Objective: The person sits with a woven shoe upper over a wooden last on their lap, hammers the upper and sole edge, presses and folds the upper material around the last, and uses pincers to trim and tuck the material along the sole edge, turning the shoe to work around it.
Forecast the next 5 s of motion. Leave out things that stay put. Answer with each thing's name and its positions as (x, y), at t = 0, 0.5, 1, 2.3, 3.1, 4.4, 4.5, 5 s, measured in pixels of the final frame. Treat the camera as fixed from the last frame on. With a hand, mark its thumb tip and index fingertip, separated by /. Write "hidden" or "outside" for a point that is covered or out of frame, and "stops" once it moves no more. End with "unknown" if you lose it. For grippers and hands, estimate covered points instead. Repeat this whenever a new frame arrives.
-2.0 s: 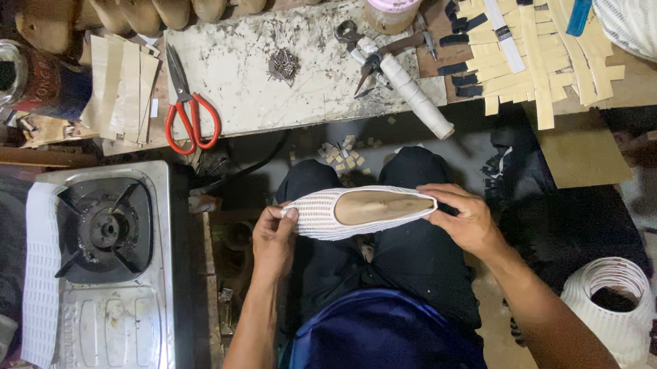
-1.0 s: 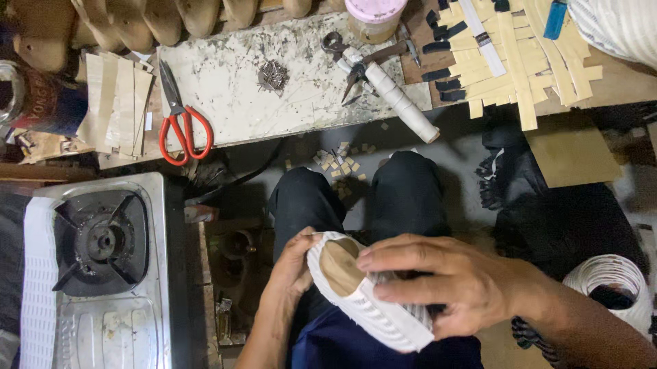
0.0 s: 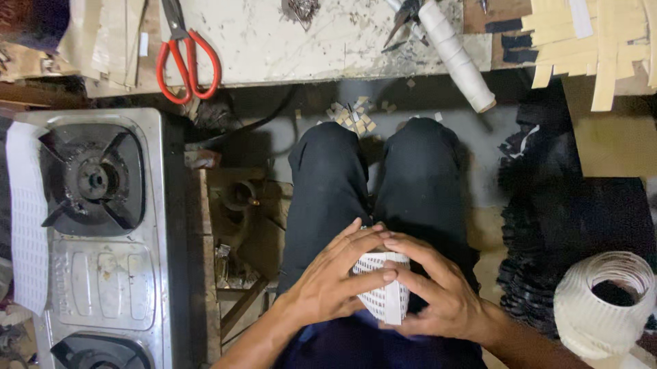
white woven shoe upper on wooden last: (383, 284) (377, 284) (376, 281) (375, 280) (381, 270) (380, 266) stops
left hand: (377, 301)/(394, 274) (382, 302)/(386, 296) (385, 298)/(388, 291) (385, 295)/(381, 272) (369, 284)/(383, 266) (376, 284)/(384, 262) stops
right hand: (381, 316)/(385, 267) (387, 337)/(388, 294) (387, 334)/(388, 291) (395, 337)/(388, 286) (306, 30)/(309, 17) (283, 5)/(290, 3) (278, 8)/(281, 2) (296, 11)/(304, 9)

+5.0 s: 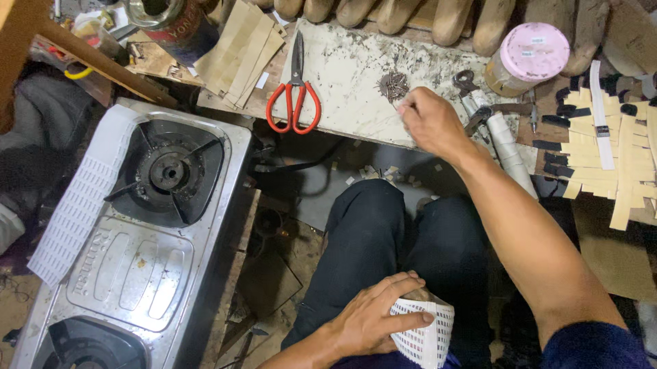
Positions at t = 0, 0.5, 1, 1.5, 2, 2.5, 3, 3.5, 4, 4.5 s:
white woven shoe upper on wooden last: (422, 325) (422, 334) (424, 341) (422, 341) (421, 343) (421, 342) (422, 342) (422, 342) (425, 342) (425, 329)
hammer with white-wrapped handle: (507, 149) (507, 149) (507, 149) (507, 149) (507, 149) (507, 149) (507, 149) (507, 149) (507, 149) (560, 231)
small metal nail: (397, 106) (421, 206) (451, 334) (442, 333) (440, 333) (439, 326) (441, 323) hidden hidden hidden
left hand: (415, 342)/(431, 320) (405, 349)/(431, 328) (428, 355)/(436, 344) (428, 353)/(441, 349) (425, 352)/(441, 351) (399, 354)/(443, 347) (400, 351)/(443, 343) (398, 355)/(442, 345) (398, 352)/(435, 340) (408, 346)/(433, 321)
right hand: (397, 106)/(401, 106) (435, 216)/(427, 208) (460, 345)/(457, 331) (452, 339)/(453, 329) (448, 339)/(451, 330) (447, 337)/(451, 325) (447, 330)/(454, 324) (445, 333)/(447, 324) (486, 220)/(502, 204) (542, 264)/(552, 234)

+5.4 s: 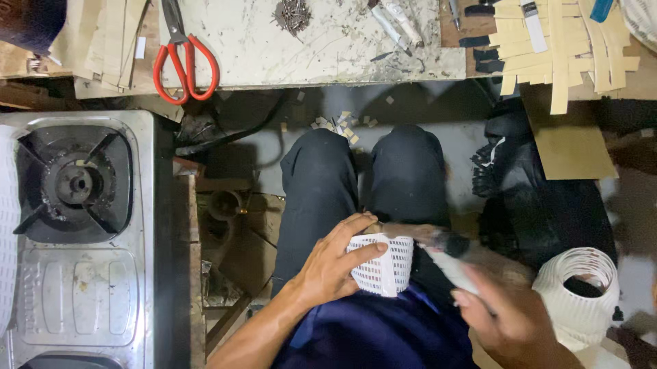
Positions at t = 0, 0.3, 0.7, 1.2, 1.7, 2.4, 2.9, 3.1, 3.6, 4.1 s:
white woven shoe upper on wooden last: (381, 259) (380, 257) (379, 258) (373, 215) (379, 197) (367, 194) (355, 191) (356, 196) (356, 191) (357, 189)
hammer with white-wrapped handle: (458, 275) (454, 282) (466, 247) (452, 48) (450, 68) stops
left hand: (372, 275)/(384, 246) (368, 273)/(382, 243) (372, 275)/(383, 248) (378, 237)/(423, 224) (407, 259)/(446, 227) (334, 224)/(324, 182) (282, 188)/(287, 179) (300, 186)/(301, 180) (300, 183)/(303, 185) (285, 174)/(285, 178)
right hand: (464, 302)/(469, 275) (461, 305)/(463, 279) (467, 269)/(478, 239) (451, 78)/(451, 46) (443, 216)/(449, 191) (421, 218)/(425, 187) (417, 209)/(417, 187) (415, 213)/(416, 190) (412, 209)/(416, 185) (416, 209)/(420, 187)

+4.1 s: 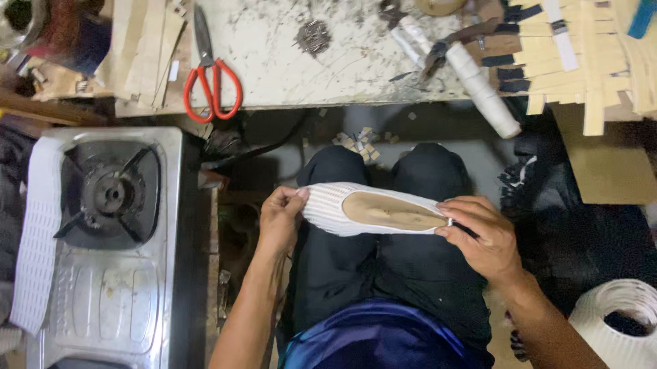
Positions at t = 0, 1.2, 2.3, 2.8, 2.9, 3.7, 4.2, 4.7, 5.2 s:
white woven shoe upper on wooden last: (375, 209) (378, 253) (378, 268) (387, 266) (390, 265) (412, 237) (415, 251) (376, 254) (366, 242)
pincers with white-wrapped handles: (406, 34) (406, 34) (406, 34) (406, 34) (406, 34) (406, 34) (406, 34) (406, 34) (397, 8)
left hand: (303, 191)/(303, 195) (297, 227)/(302, 228) (291, 236)/(293, 238) (300, 232)/(301, 237) (302, 232)/(303, 238) (333, 247)/(332, 253) (375, 275)/(357, 228) (368, 228)/(371, 205) (353, 213)/(355, 192)
right hand: (436, 233)/(441, 210) (466, 276)/(455, 257) (468, 311)/(460, 270) (461, 316)/(458, 282) (463, 312)/(462, 281) (381, 283)/(384, 266) (413, 266)/(427, 236) (389, 217)/(388, 197) (395, 22)/(408, 7)

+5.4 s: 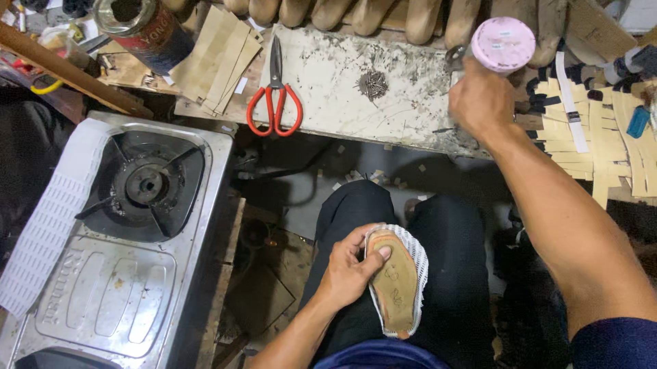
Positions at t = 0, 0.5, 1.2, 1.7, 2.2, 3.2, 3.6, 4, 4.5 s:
white woven shoe upper on wooden last: (395, 279) (412, 288) (445, 328) (431, 313) (418, 316) (415, 312) (402, 274) (412, 283) (418, 274)
pincers with white-wrapped handles: (461, 70) (596, 231) (506, 342) (467, 311) (464, 329) (454, 335) outside stops
left hand: (387, 251)/(386, 228) (408, 261)/(409, 236) (445, 307)/(454, 280) (433, 295)/(448, 264) (427, 274)/(434, 272) (399, 291)/(419, 258) (375, 250)/(376, 214) (366, 248)/(374, 218) (360, 256)/(381, 232)
right hand: (458, 75)/(466, 55) (573, 236)/(558, 190) (488, 342)/(474, 344) (454, 315)/(459, 322) (445, 323)/(453, 337) (436, 331)/(446, 332) (476, 340)/(471, 313) (462, 320)/(428, 310) (452, 329)/(467, 303)

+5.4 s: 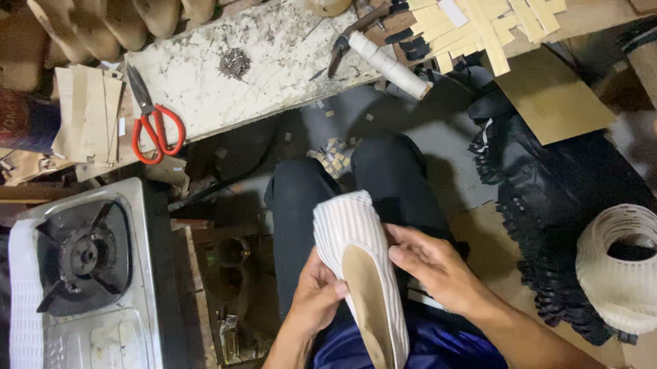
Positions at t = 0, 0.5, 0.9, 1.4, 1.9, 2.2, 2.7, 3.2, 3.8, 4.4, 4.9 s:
white woven shoe upper on wooden last: (363, 275) (380, 277) (384, 279) (384, 287) (326, 180) (336, 196) (337, 202) (334, 197) (340, 199) (339, 198) (342, 202)
pincers with white-wrapped handles: (423, 298) (423, 298) (423, 298) (423, 298) (406, 286) (417, 249) (383, 197) (363, 179) (384, 187) (379, 196) (409, 199)
left hand: (343, 283)/(341, 232) (345, 257)/(348, 248) (344, 250)/(345, 251) (338, 256)/(416, 265) (353, 210)/(329, 181) (373, 212)/(355, 181) (374, 209)/(359, 193) (369, 204)/(355, 188) (371, 208)/(366, 194) (372, 210)/(365, 195) (386, 208)/(379, 175)
right hand: (396, 255)/(384, 231) (417, 246)/(415, 239) (425, 246)/(422, 240) (419, 251)/(411, 248) (429, 310)/(422, 269) (428, 272)/(427, 247) (403, 206)/(393, 199) (392, 188)/(396, 191) (412, 204)/(416, 196) (403, 206)/(404, 206) (416, 204)/(419, 219)

